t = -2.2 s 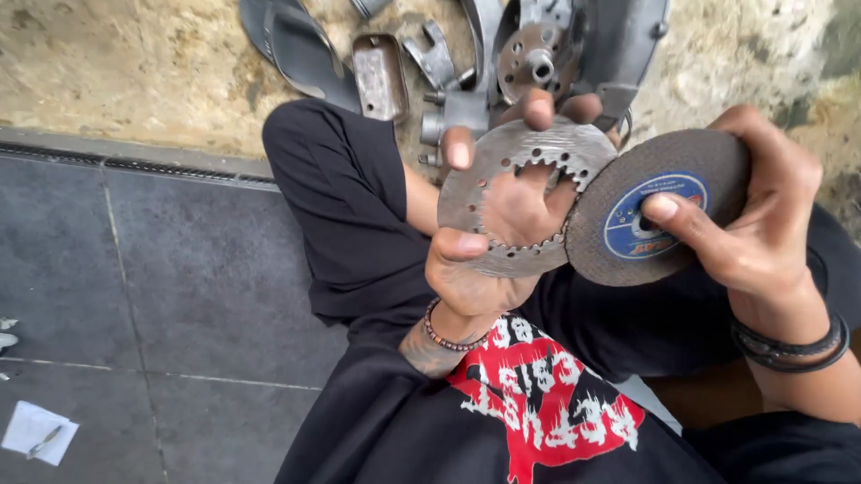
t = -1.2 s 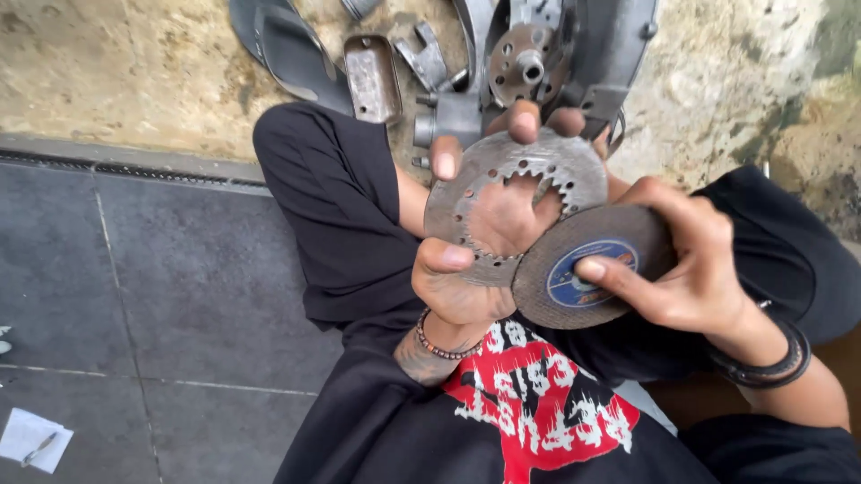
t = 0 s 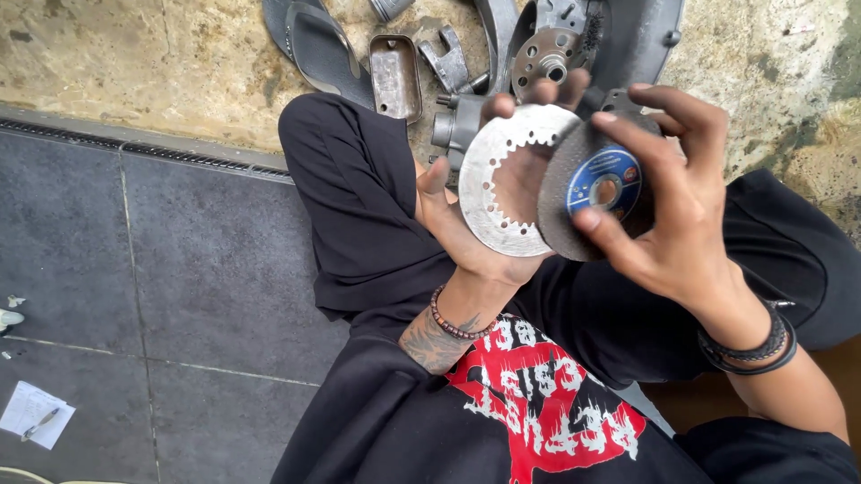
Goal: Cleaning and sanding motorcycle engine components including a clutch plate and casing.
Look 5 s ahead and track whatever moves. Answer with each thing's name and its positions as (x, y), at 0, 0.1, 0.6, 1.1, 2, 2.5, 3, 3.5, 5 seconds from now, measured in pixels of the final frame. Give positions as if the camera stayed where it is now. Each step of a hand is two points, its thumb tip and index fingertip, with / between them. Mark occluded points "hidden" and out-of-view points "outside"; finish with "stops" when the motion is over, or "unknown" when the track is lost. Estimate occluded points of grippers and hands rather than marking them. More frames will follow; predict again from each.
toothed steel clutch plate: (527, 181) (512, 183) (476, 205) (447, 203) (492, 194) (570, 247) (723, 208) (719, 213) (696, 208)
abrasive disc with blue label: (604, 188) (590, 187) (564, 251) (533, 282) (651, 208) (662, 241) (843, 98) (841, 97) (835, 106)
left hand: (441, 164)/(500, 113) (438, 151)/(477, 136) (396, 172)/(408, 190) (348, 181)/(368, 200) (426, 125)/(440, 148) (496, 146)/(552, 206) (594, 214)/(682, 200) (601, 237)/(645, 197) (594, 218)/(642, 205)
right hand: (568, 205)/(601, 118) (525, 261)/(578, 122) (522, 300)/(535, 209) (498, 333)/(499, 255) (648, 304)/(660, 154) (600, 338)/(696, 228) outside outside outside/(857, 40)

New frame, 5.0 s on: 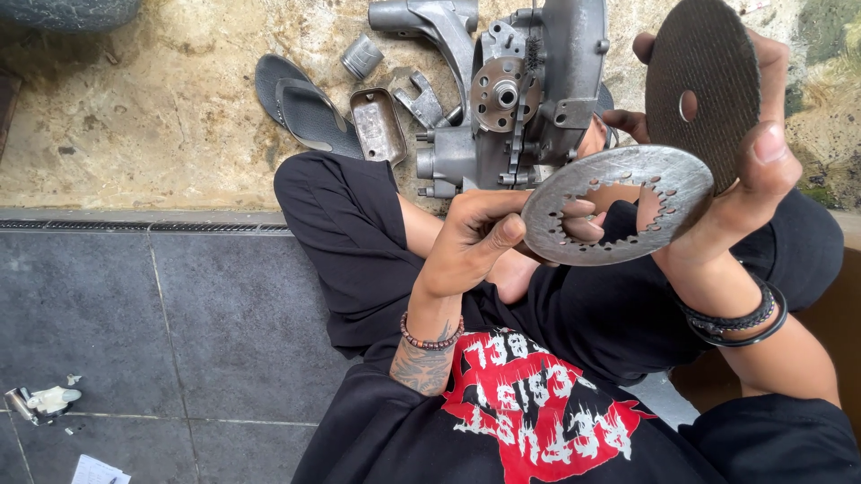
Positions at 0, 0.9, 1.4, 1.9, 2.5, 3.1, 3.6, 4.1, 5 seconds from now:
toothed steel clutch plate: (616, 206) (605, 214) (589, 229) (591, 234) (593, 231) (593, 214) (589, 237) (545, 177) (466, 226)
abrasive disc with blue label: (698, 100) (685, 106) (676, 115) (680, 117) (680, 116) (674, 122) (668, 145) (775, 140) (569, 244)
left hand: (523, 228)/(575, 209) (509, 253)/(538, 196) (505, 268)/(557, 208) (513, 283)/(570, 217) (514, 286)/(563, 224) (509, 262)/(552, 218) (541, 200)/(549, 242) (474, 176)/(517, 133) (395, 208)/(415, 195)
right hand: (764, 143)/(709, 40) (740, 147)/(699, 52) (732, 162)/(692, 57) (731, 169)/(694, 60) (730, 169)/(695, 62) (732, 172)/(680, 61) (691, 218)/(680, 90) (765, 256)/(800, 88) (536, 301)/(538, 227)

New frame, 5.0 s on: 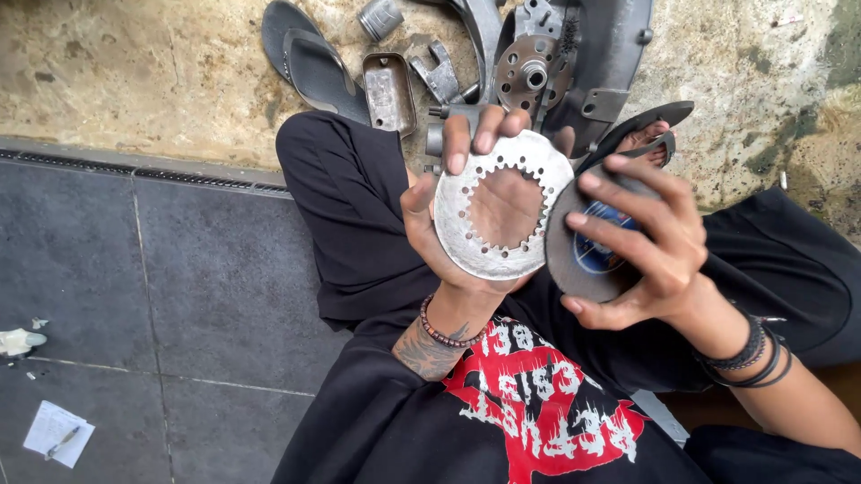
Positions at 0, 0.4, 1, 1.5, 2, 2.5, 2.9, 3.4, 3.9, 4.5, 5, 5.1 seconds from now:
toothed steel clutch plate: (504, 206) (488, 204) (484, 204) (501, 193) (646, 213) (586, 186) (476, 177) (447, 202) (470, 190) (469, 211) (483, 203) (445, 193)
abrasive disc with blue label: (601, 237) (583, 274) (584, 250) (588, 255) (811, 188) (838, 186) (622, 225) (518, 285) (523, 278) (526, 293) (524, 281) (529, 278)
left hand: (430, 178)/(452, 167) (423, 191)/(431, 170) (399, 201)/(411, 179) (416, 187)/(430, 154) (542, 240)/(636, 105) (472, 134)/(571, 65) (395, 173)/(418, 133) (390, 211)/(395, 180) (377, 174)/(422, 171) (371, 162)/(422, 214) (411, 138)/(441, 193) (357, 129)/(394, 183)
right hand: (559, 292)/(571, 215) (558, 322)/(558, 253) (548, 314)/(548, 239) (552, 316)/(548, 246) (777, 318)/(855, 157) (773, 321)/(855, 158) (571, 292)/(588, 204) (507, 351)/(484, 285) (513, 345)/(493, 275) (526, 370)/(497, 293) (528, 360)/(498, 274) (525, 348)/(501, 271)

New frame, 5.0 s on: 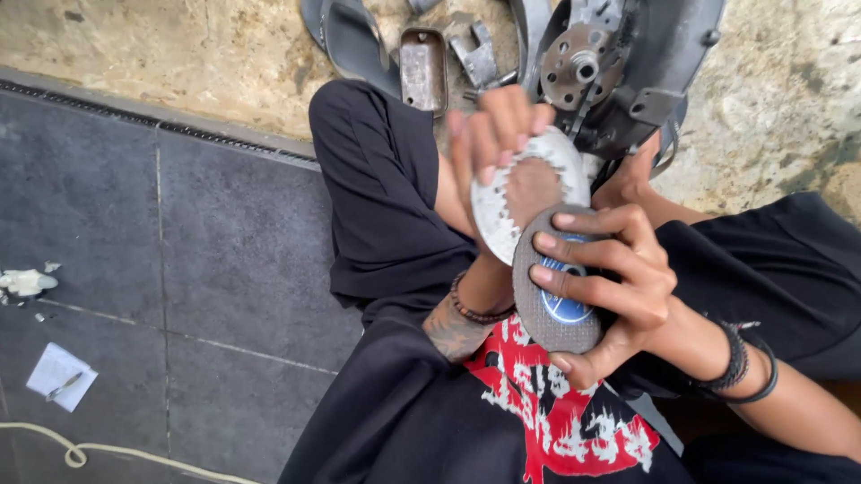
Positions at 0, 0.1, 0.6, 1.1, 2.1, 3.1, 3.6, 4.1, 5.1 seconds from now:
toothed steel clutch plate: (530, 195) (493, 180) (515, 192) (516, 183) (549, 181) (607, 165) (468, 95) (489, 114) (563, 151)
abrasive disc with blue label: (560, 280) (563, 276) (558, 286) (577, 267) (767, 206) (739, 59) (691, 97) (654, 127) (659, 210)
left hand: (463, 118)/(487, 179) (408, 102)/(440, 164) (432, 123)/(477, 175) (449, 85)/(466, 154) (511, 99)/(551, 139) (563, 156)/(585, 125) (415, 92)/(428, 54) (413, 126)/(434, 34) (529, 167)/(531, 72)
right hand: (555, 360)/(534, 270) (551, 347)/(535, 267) (552, 363)/(527, 277) (559, 330)/(549, 252) outside/(742, 168) (743, 126)/(703, 65) unknown

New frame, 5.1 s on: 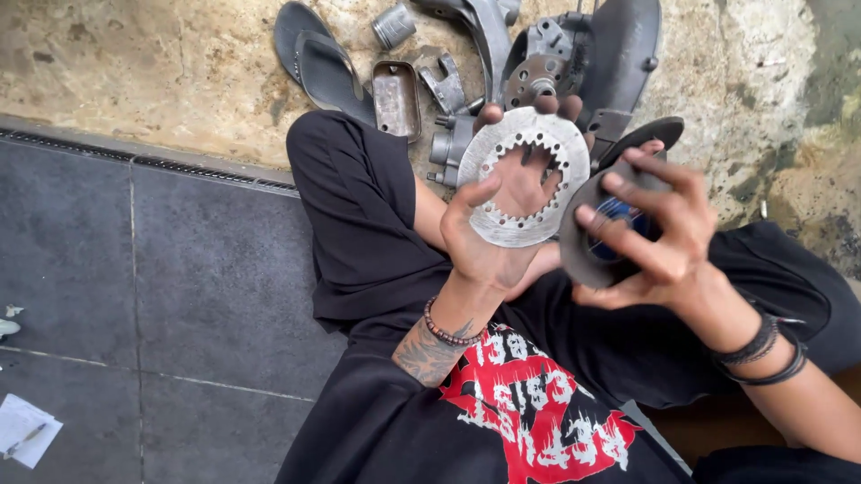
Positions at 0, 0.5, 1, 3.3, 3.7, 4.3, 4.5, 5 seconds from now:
toothed steel clutch plate: (523, 176) (542, 196) (498, 173) (613, 175) (614, 193) (712, 162) (700, 208) (611, 189)
abrasive disc with blue label: (613, 227) (606, 241) (626, 245) (685, 252) (683, 273) (755, 259) (784, 298) (768, 237)
left hand: (494, 191)/(491, 108) (498, 208)/(512, 134) (440, 175)/(460, 115) unknown
right hand: (558, 288)/(570, 224) (565, 280)/(571, 221) (610, 272)/(600, 217) (798, 258)/(660, 197) (799, 279)/(673, 227) outside/(785, 208) outside/(766, 250) (750, 279)/(753, 187)

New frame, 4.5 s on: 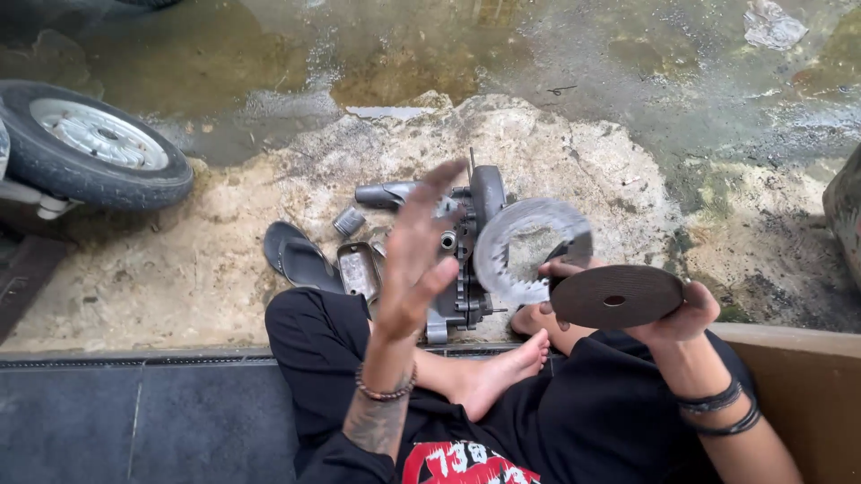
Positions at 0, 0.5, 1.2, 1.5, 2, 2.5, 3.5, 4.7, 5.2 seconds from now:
toothed steel clutch plate: (533, 251) (462, 251) (464, 267) (464, 273) (449, 269) (446, 272) (448, 271) (491, 281) (497, 292)
abrasive disc with blue label: (616, 297) (582, 258) (540, 301) (545, 291) (529, 289) (523, 294) (524, 290) (548, 281) (514, 268)
left hand: (472, 277)/(461, 176) (398, 247)/(426, 191) (411, 252)/(418, 213) (407, 258)/(419, 216) (395, 259)/(409, 218) (386, 265)/(404, 229) (393, 270)/(407, 233) (456, 283)/(495, 223) (487, 250)/(491, 291)
right hand: (691, 281)/(588, 268) (586, 290)/(557, 230) (503, 361)/(492, 309) (508, 353)/(498, 294) (497, 350)/(484, 295) (498, 354)/(482, 303) (498, 350)/(485, 301) (512, 324)/(518, 270) (544, 282)/(560, 213)

